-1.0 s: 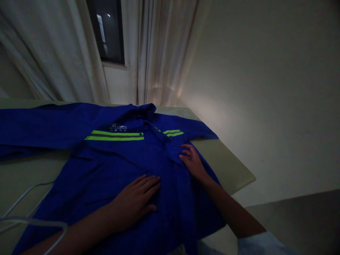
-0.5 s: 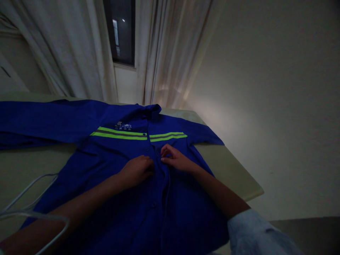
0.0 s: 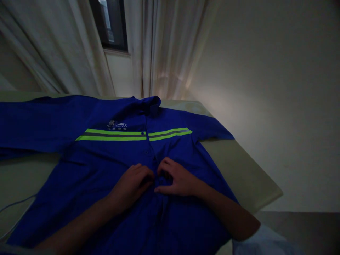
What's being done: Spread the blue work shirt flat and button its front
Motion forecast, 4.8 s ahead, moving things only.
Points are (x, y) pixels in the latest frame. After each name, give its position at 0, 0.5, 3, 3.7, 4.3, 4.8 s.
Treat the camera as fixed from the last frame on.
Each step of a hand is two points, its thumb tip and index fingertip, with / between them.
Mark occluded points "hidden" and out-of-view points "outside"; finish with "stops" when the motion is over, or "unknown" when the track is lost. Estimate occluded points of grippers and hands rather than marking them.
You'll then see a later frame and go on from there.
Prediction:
right hand: (157, 191)/(159, 177) (158, 178)/(159, 178) (156, 177)/(156, 173) stops

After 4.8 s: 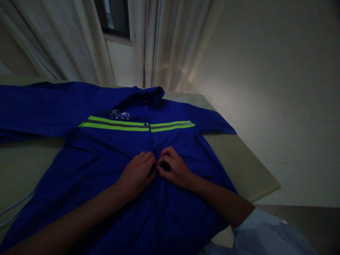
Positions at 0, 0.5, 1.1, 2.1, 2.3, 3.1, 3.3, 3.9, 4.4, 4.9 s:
blue work shirt with reflective stripes: (141, 149) (140, 150) (140, 151) (137, 159) (136, 159) (136, 161) stops
left hand: (153, 168)/(155, 168) (155, 166)/(156, 168) (158, 167)/(155, 169) (151, 208)/(149, 205) (152, 208)/(156, 209) (161, 207)/(161, 209) (160, 204)/(160, 207) (161, 210)/(162, 213) stops
right hand: (158, 169)/(159, 166) (158, 167)/(158, 165) (157, 164)/(161, 156) (162, 215)/(164, 210) (167, 206)/(166, 208) (169, 207)/(168, 211) (168, 206)/(169, 214) (170, 211)/(170, 202) (170, 211)/(166, 204) (169, 211)/(167, 209)

